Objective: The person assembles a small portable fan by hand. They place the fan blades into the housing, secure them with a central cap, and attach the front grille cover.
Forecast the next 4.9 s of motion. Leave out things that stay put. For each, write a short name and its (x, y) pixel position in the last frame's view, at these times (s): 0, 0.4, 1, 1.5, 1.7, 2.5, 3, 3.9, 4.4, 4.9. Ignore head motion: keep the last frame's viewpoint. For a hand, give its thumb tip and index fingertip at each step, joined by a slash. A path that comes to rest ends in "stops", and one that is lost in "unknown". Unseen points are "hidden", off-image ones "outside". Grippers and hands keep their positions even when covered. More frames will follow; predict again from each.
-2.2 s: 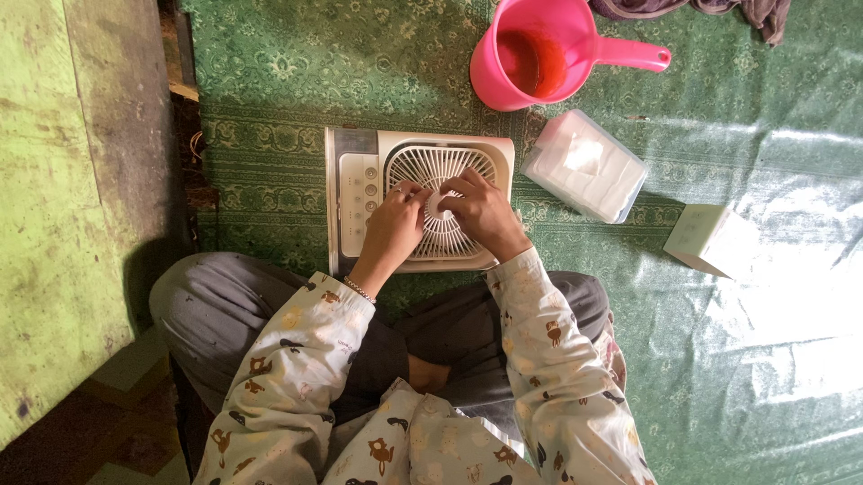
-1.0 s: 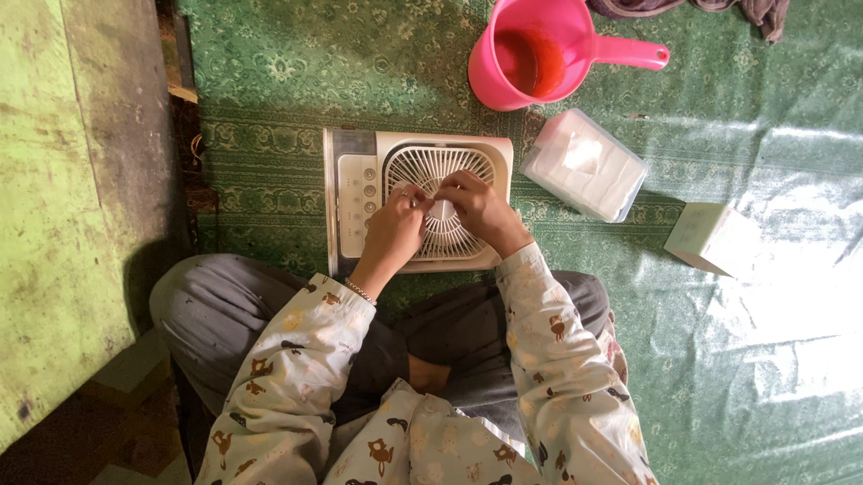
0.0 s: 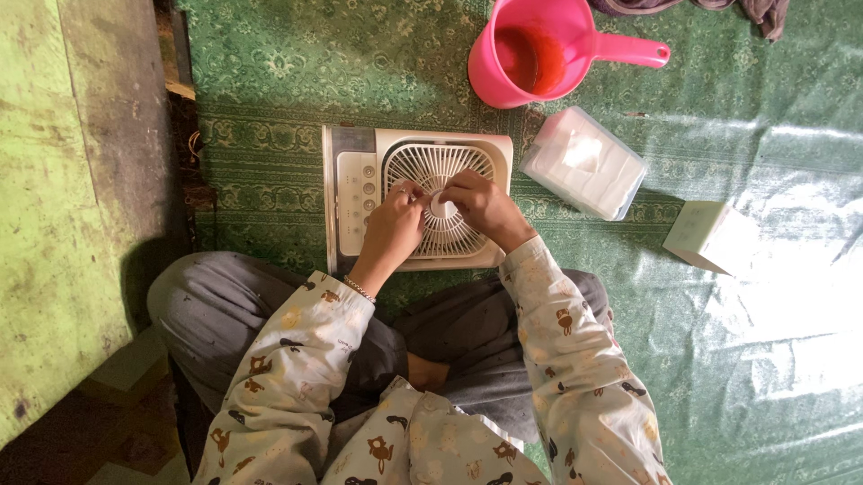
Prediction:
small round white cap: (441, 205) (442, 199) (439, 197) (439, 198) (438, 196) (435, 189) (431, 189) (432, 193) (430, 192) (429, 187)
left hand: (415, 211)/(427, 198) (418, 212)/(426, 198) (420, 205)/(419, 197) (415, 210)/(422, 193) (408, 217)/(424, 192) (409, 209)/(419, 198) (415, 206)/(419, 191) (411, 207)/(414, 193) (409, 205)/(410, 196) (407, 203)/(417, 183)
right hand: (452, 200)/(443, 198) (452, 200)/(456, 175) (439, 204)/(451, 204) (441, 204)/(448, 208) (439, 204)/(447, 208) (438, 197)/(442, 195) (434, 197)/(441, 196) (447, 204)/(445, 187) (442, 199)/(440, 181) (440, 198)/(440, 186)

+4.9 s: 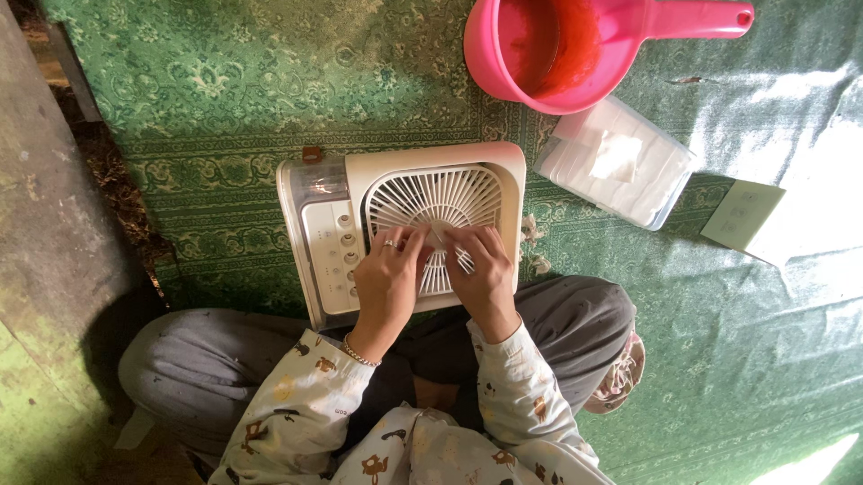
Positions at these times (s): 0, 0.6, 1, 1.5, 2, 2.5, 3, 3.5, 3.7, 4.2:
white portable fan: (403, 232) (403, 232) (403, 232) (388, 236) (413, 196) (483, 192) (563, 375) outside stops
small round white cap: (437, 234) (436, 233) (432, 236) (427, 228) (451, 218) hidden hidden hidden hidden hidden
left hand: (412, 243)/(422, 223) (411, 257)/(423, 220) (402, 240)/(404, 217) (338, 267)/(311, 249) (374, 296)/(273, 240) (492, 248)/(594, 240) (542, 336)/(646, 333) outside outside/(463, 463) outside
right hand: (450, 245)/(450, 232) (433, 235)/(444, 242) (513, 238)/(521, 231) (497, 240)/(506, 233) (474, 213)/(475, 210) (390, 215)/(400, 205) (521, 262)/(501, 265) outside (664, 468)/(568, 423) outside/(711, 483)

